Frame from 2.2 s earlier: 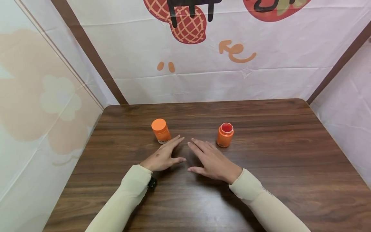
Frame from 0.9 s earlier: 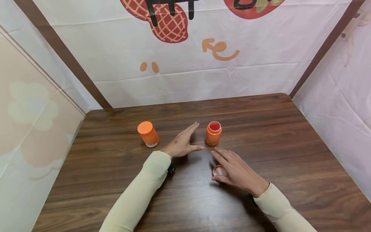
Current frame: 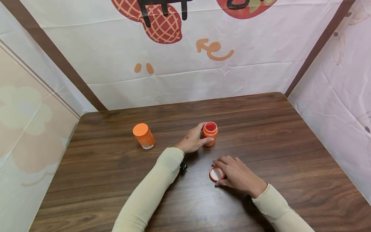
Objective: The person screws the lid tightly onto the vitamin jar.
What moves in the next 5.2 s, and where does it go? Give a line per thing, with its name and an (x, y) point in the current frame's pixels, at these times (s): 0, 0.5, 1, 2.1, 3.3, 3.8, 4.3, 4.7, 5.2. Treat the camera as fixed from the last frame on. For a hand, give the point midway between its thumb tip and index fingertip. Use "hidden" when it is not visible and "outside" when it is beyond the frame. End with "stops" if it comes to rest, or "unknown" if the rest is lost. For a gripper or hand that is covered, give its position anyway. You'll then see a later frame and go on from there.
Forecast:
orange vitamin jar: (210, 134) (209, 134) (205, 136) (195, 144) (193, 150) stops
orange jar lid: (217, 173) (216, 173) (214, 169) (214, 156) (209, 150) (204, 149) stops
left hand: (204, 131) (202, 132) (199, 133) (192, 145) (191, 151) stops
right hand: (206, 173) (206, 174) (205, 171) (204, 155) (199, 150) (196, 152) (193, 150) stops

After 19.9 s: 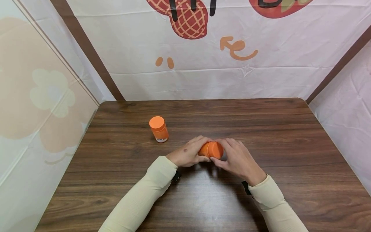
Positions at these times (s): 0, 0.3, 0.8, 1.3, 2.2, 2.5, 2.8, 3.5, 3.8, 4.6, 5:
orange vitamin jar: (205, 150) (206, 149) (206, 149) (206, 149) (206, 150) (206, 150) (206, 150) (208, 150) (208, 149) (212, 153) (217, 151)
orange jar lid: (216, 150) (217, 149) (215, 150) (215, 151) (216, 150) (216, 151) (215, 150) (216, 149) (216, 148) (215, 145) (219, 141)
left hand: (205, 152) (205, 152) (205, 151) (205, 151) (205, 152) (205, 151) (205, 151) (206, 150) (206, 150) (207, 148) (210, 144)
right hand: (206, 151) (207, 151) (204, 152) (205, 151) (206, 152) (205, 151) (205, 151) (206, 150) (207, 149) (207, 146) (214, 142)

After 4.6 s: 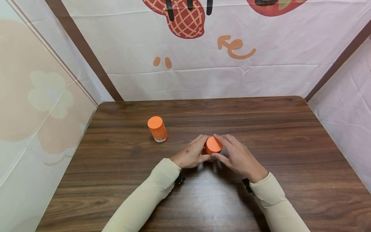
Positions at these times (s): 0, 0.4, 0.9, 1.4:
orange vitamin jar: (211, 152) (216, 150) (220, 144) (225, 135)
orange jar lid: (214, 144) (218, 140) (223, 133) (227, 125)
left hand: (206, 148) (209, 143) (212, 138) (216, 130)
right hand: (206, 145) (212, 142) (218, 135) (222, 127)

